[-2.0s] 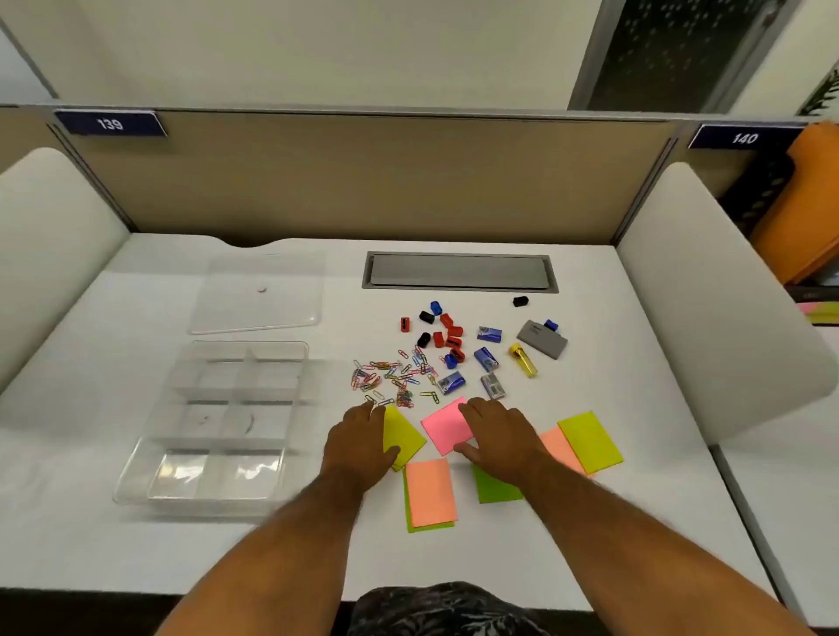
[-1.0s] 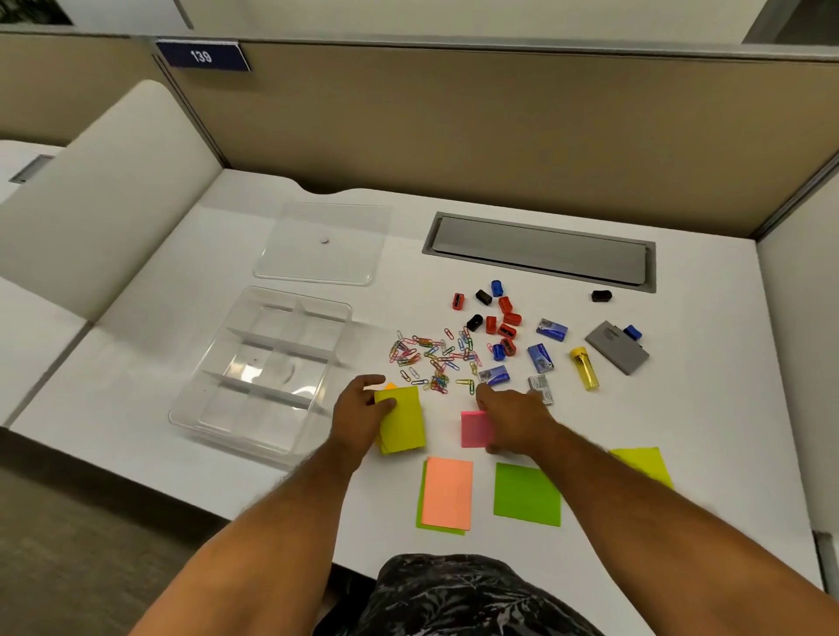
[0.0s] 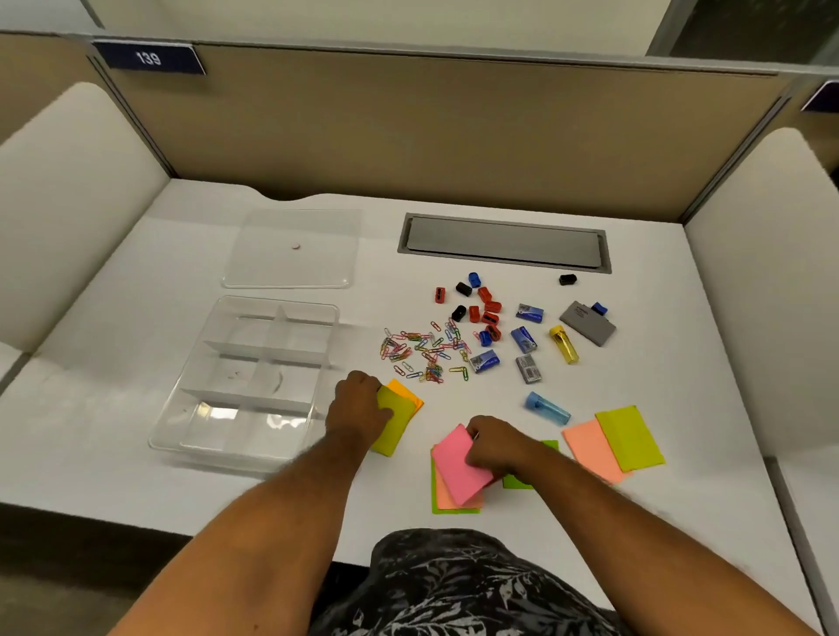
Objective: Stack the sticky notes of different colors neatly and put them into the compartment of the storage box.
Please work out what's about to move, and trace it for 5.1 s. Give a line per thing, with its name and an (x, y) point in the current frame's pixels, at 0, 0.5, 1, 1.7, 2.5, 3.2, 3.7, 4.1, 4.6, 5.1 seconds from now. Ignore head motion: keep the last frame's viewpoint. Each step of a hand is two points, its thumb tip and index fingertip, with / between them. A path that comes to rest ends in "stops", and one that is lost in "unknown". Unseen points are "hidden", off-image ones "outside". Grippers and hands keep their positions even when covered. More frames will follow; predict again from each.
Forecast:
yellow sticky note pad: (393, 421) (393, 427) (389, 423) (326, 356) hidden hidden hidden hidden hidden hidden
pink sticky note pad: (460, 464) (445, 483) (443, 471) (365, 357) (295, 311) (299, 335) stops
salmon and green sticky note stack: (452, 490) (452, 448) (409, 426) (346, 392) hidden hidden hidden hidden hidden hidden
left hand: (390, 412)/(377, 391) (391, 427)/(374, 392) (394, 421)/(378, 410) (327, 334)/(332, 344) (270, 302)/(264, 288) (280, 329)/(266, 311) (289, 325)/(280, 308) (364, 353)/(364, 335) (504, 452)/(506, 423) (546, 483)/(534, 435)
right hand: (472, 457)/(469, 442) (432, 494)/(482, 441) (437, 484)/(458, 467) (364, 352)/(370, 335) (309, 324)/(304, 296) (317, 317)/(302, 312) (315, 316)/(316, 301) (385, 358)/(391, 342) (529, 435)/(534, 416) (609, 449)/(636, 424)

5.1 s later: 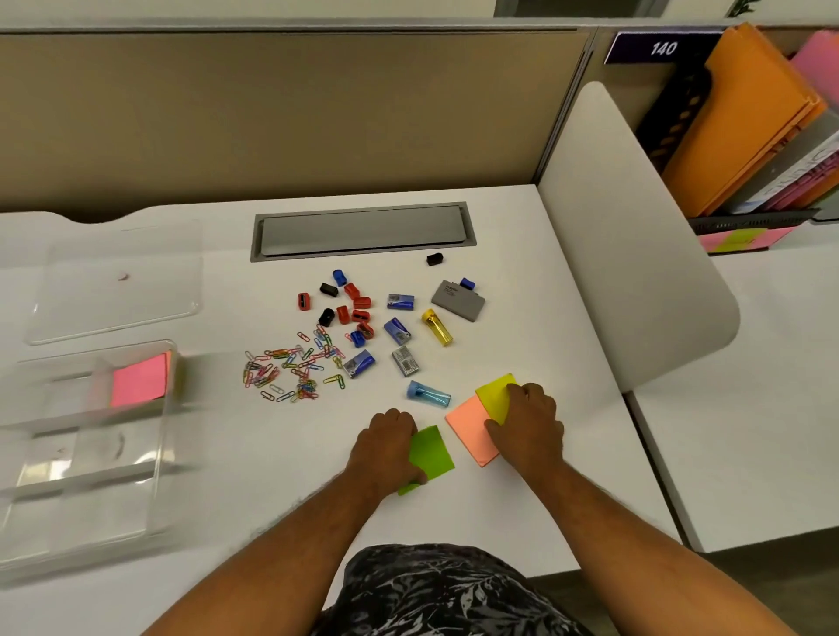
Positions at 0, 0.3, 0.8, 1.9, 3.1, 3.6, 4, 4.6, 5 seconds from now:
green sticky note pad: (426, 456) (422, 431) (393, 436) (122, 363) hidden hidden hidden hidden hidden
yellow sticky note pad: (499, 397) (498, 407) (491, 413) (201, 349) (147, 380) stops
salmon sticky note pad: (475, 430) (475, 430) (475, 430) (475, 430) (475, 430) (475, 430) (466, 431) (442, 436) (286, 411)
left hand: (431, 478)/(417, 430) (426, 443)/(412, 434) (379, 431)/(381, 414) (89, 356)/(114, 340) (149, 381)/(158, 367) (378, 427)/(383, 407) (451, 444)/(444, 414) (429, 421)/(424, 430) (238, 405)/(238, 404)
right hand: (488, 425)/(510, 394) (482, 426)/(516, 390) (489, 404)/(495, 392) (196, 364)/(172, 339) (204, 376)/(203, 359) (412, 420)/(417, 397) (464, 464)/(486, 417) (433, 451)/(435, 422) (289, 417)/(297, 395)

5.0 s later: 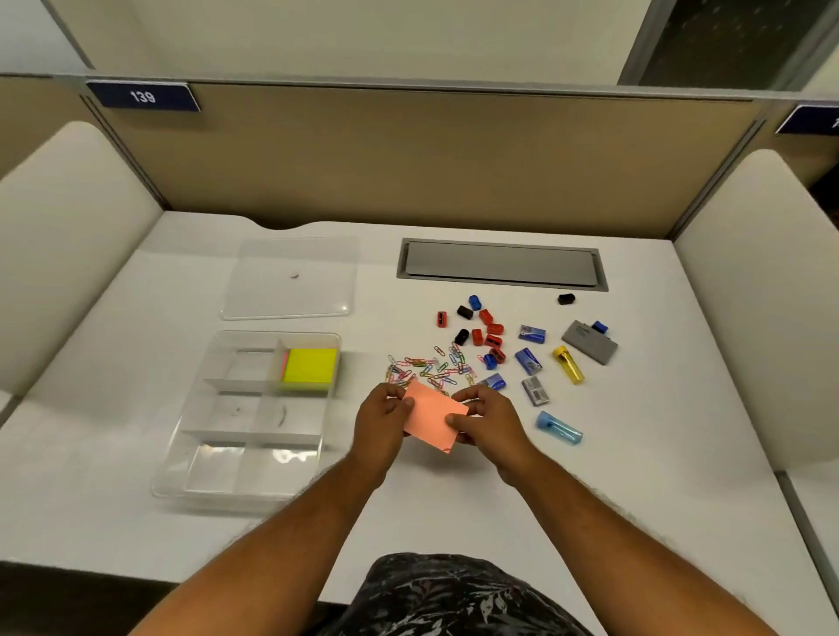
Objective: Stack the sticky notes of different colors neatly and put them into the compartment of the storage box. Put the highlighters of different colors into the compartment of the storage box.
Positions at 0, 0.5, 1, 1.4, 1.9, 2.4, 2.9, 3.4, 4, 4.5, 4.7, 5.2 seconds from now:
salmon sticky note pad: (433, 414) (326, 365) (326, 354) (315, 359) stops
blue highlighter: (558, 428) (558, 428) (558, 428) (558, 428) (560, 396) (558, 373) (531, 369) (410, 368) (312, 402) (303, 414) stops
yellow highlighter: (568, 363) (568, 363) (568, 363) (568, 363) (568, 363) (558, 357) (522, 355) (370, 364) (285, 405) hidden hidden hidden
left hand: (402, 399)/(400, 399) (284, 359)/(286, 357) (325, 365)/(331, 353) (447, 395)/(453, 377) (495, 389)/(496, 373) (525, 371)/(524, 356) (525, 366)/(522, 346) (365, 370)/(364, 344) (285, 409)/(285, 389) (278, 391)/(277, 377) (288, 385)/(293, 371) (309, 371)/(312, 365)
right hand: (445, 419)/(453, 401) (342, 370)/(343, 360) (374, 369)/(374, 361) (508, 407)/(510, 389) (556, 401)/(564, 389) (564, 379)/(564, 367) (527, 381)/(534, 367) (394, 374)/(400, 364) (289, 403)/(301, 383) (289, 404)/(299, 384) (319, 382)/(326, 364) (324, 383)/(329, 363)

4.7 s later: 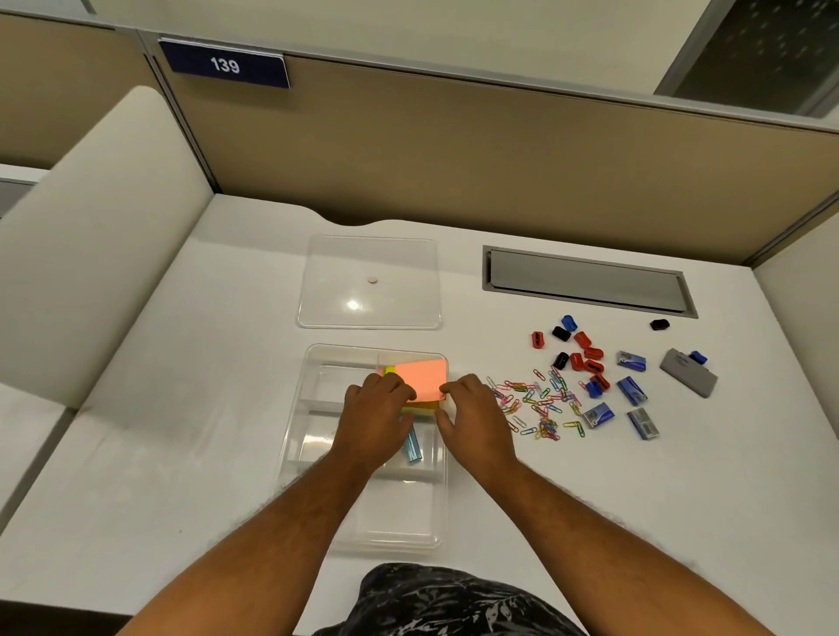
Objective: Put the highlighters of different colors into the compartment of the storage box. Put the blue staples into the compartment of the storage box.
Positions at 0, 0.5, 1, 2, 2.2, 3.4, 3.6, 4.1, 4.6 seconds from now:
blue staple box: (598, 416) (598, 416) (598, 416) (600, 416) (593, 407) (327, 376) (327, 377) (325, 381) (323, 386)
gray staple box: (642, 424) (642, 424) (642, 424) (639, 399) (633, 387) (355, 371) (355, 372) (356, 378) (357, 385)
left hand: (408, 414)/(411, 398) (428, 399)/(426, 391) (515, 414)/(513, 400) (623, 421)/(608, 393) (618, 416)/(605, 387) (327, 380)/(314, 364) (330, 377)/(313, 360) (380, 375)/(359, 357) (560, 386)/(547, 369)
right hand: (439, 411)/(443, 390) (444, 412)/(444, 389) (539, 426)/(543, 406) (641, 407)/(648, 384) (636, 394)/(644, 370) (346, 379)/(354, 362) (339, 377)/(355, 360) (393, 370)/(405, 358) (577, 387)/(588, 379)

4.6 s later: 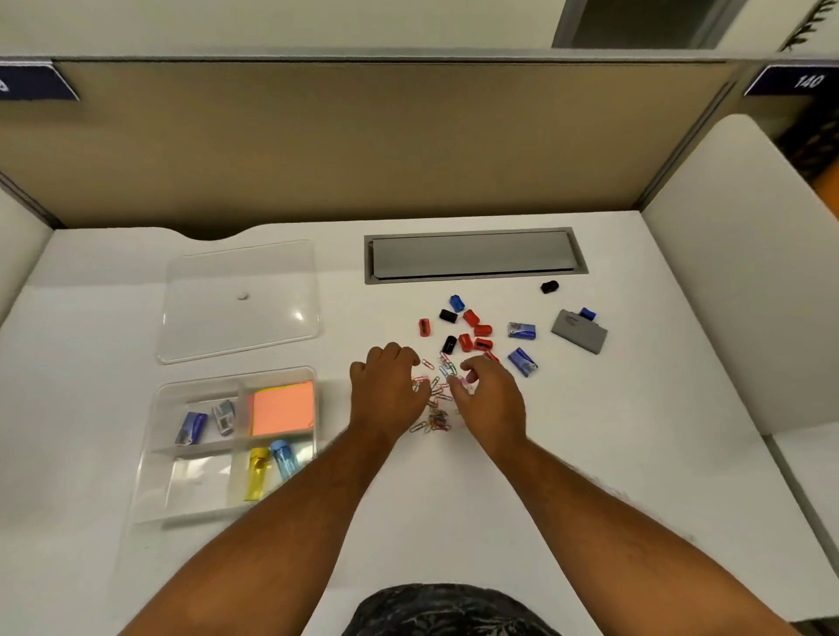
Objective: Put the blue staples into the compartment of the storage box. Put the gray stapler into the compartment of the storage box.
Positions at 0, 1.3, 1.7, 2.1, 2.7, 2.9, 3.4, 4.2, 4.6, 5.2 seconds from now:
blue staple box: (522, 361) (506, 354) (380, 381) (240, 415) (229, 415) stops
blue staple box: (522, 330) (467, 369) (347, 396) (198, 424) stops
flat gray case: (579, 330) (579, 330) (579, 330) (579, 330) (579, 330) (579, 330) (579, 330) (548, 346) (485, 365) (260, 426)
left hand: (427, 380)/(415, 363) (484, 366)/(467, 341) (347, 398)/(334, 380) (185, 427)/(169, 412) (237, 417)/(224, 399) (318, 405)/(309, 384) (512, 370)/(501, 345) (541, 338)/(524, 328) (471, 355)/(461, 341) (225, 438)/(221, 408)
right hand: (449, 375)/(463, 363) (507, 365)/(519, 356) (366, 403)/(384, 395) (207, 440)/(229, 426) (256, 431)/(282, 411) (339, 413)/(357, 402) (525, 365)/(535, 356) (557, 368)/(570, 343) (485, 391)/(503, 351) (273, 463)/(263, 412)

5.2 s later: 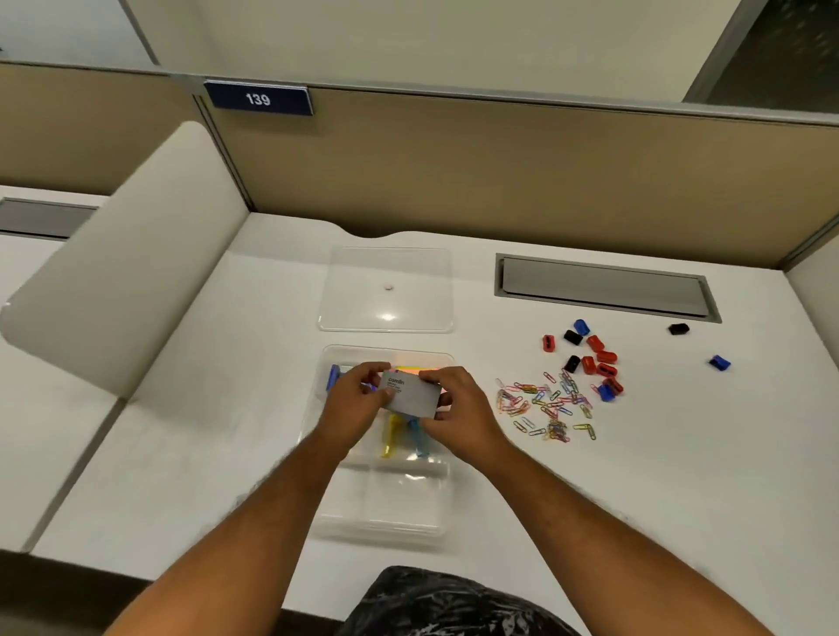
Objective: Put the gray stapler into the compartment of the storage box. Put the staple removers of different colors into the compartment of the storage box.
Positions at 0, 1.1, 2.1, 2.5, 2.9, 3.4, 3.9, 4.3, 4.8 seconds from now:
flat gray case: (410, 393) (353, 426) (346, 427) stops
black and red sharpeners: (579, 365) (579, 365) (579, 365) (582, 367) (584, 369) (523, 388) (335, 452) (315, 478) hidden
blue and red sharpeners: (610, 389) (610, 389) (610, 389) (610, 388) (621, 398) (563, 402) (383, 449) (335, 487) hidden
left hand: (390, 394)/(390, 368) (340, 429)/(334, 393) (580, 395)/(575, 369) (592, 372)/(599, 355) (590, 365)/(591, 359) (532, 392)/(537, 385) (341, 460)/(344, 452) (320, 483)/(321, 462) (400, 438)/(402, 422)
right hand: (425, 424)/(423, 379) (358, 443)/(360, 403) (595, 400)/(605, 379) (601, 385)/(616, 374) (611, 403)/(622, 386) (549, 413)/(557, 391) (372, 469)/(369, 442) (325, 496)/(330, 460) (438, 436)/(441, 417)

